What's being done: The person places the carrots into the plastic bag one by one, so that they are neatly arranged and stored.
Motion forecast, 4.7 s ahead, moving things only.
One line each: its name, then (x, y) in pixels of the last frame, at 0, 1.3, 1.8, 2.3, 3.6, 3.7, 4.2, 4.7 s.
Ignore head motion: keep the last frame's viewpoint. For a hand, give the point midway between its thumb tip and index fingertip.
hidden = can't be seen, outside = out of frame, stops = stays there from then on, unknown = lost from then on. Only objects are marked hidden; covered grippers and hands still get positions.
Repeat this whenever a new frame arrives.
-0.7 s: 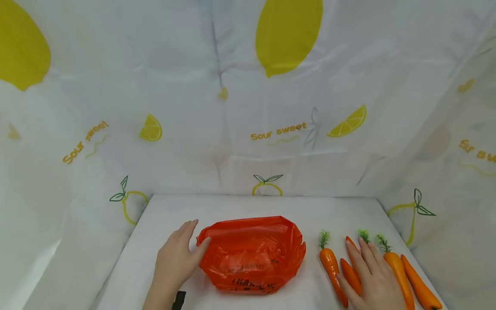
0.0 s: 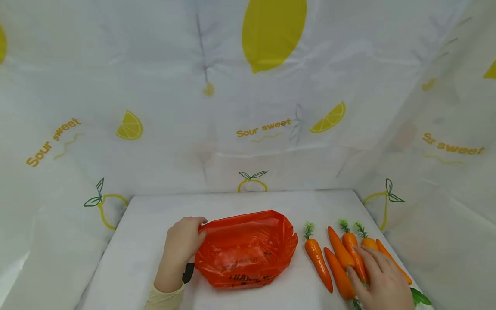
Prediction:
carrot with broad dark green leaves: (394, 263) (394, 263) (395, 266) (395, 270) (376, 234) (369, 233) (348, 227) (324, 224)
right hand: (358, 262) (406, 283) unknown

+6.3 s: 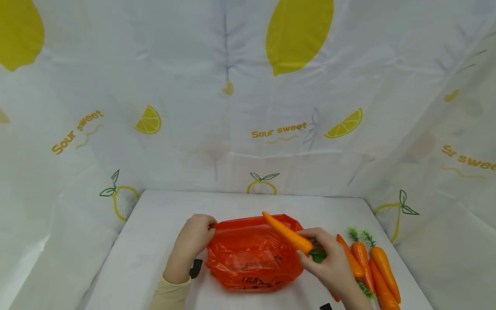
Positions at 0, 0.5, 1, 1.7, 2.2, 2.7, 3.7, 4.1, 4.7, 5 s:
carrot with broad dark green leaves: (289, 235) (280, 237) (272, 241) (266, 247) (263, 249) (260, 256) (257, 265) stops
right hand: (302, 243) (293, 246) (286, 251) (279, 255) (277, 257) (272, 263) (270, 273) (269, 275) (271, 269) (275, 264)

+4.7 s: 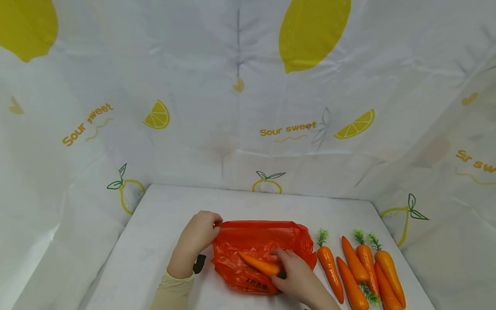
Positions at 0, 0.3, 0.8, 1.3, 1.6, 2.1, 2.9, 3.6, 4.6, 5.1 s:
right hand: (275, 269) (279, 264) (297, 247) (329, 237) (352, 239) (380, 251) (385, 269) (377, 275) (377, 285) (381, 283)

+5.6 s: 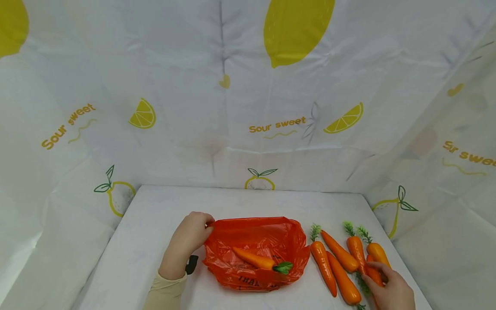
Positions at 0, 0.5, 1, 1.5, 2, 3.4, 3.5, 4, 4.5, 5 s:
dark orange carrot with feathery top: (376, 276) (376, 274) (374, 268) (372, 263) (361, 253) (312, 237) (309, 237) (293, 237) (278, 241) (262, 250)
right hand: (373, 274) (373, 270) (369, 262) (368, 256) (357, 248) (308, 232) (303, 232) (286, 234) (270, 239) (255, 249)

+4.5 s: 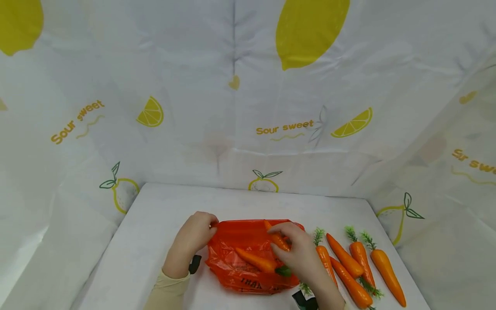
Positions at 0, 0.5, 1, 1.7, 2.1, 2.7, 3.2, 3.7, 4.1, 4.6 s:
dark orange carrot with feathery top: (282, 244) (266, 252) (258, 257) (255, 260) (253, 262) (250, 268) stops
right hand: (274, 242) (259, 251) (251, 258) (249, 261) (247, 265) (243, 271) (242, 272) (246, 266) (266, 254) (310, 243)

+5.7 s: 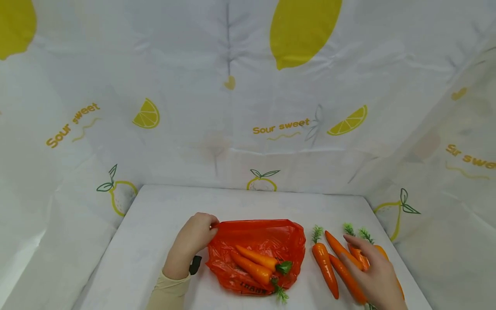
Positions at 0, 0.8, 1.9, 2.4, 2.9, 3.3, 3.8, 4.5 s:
light orange carrot with feathery top: (384, 256) (384, 256) (387, 268) (386, 266) (384, 263) (383, 263) (382, 264) (385, 261)
right hand: (347, 246) (379, 264) (387, 277) (396, 268) (392, 267) (392, 272) (392, 274) (397, 272)

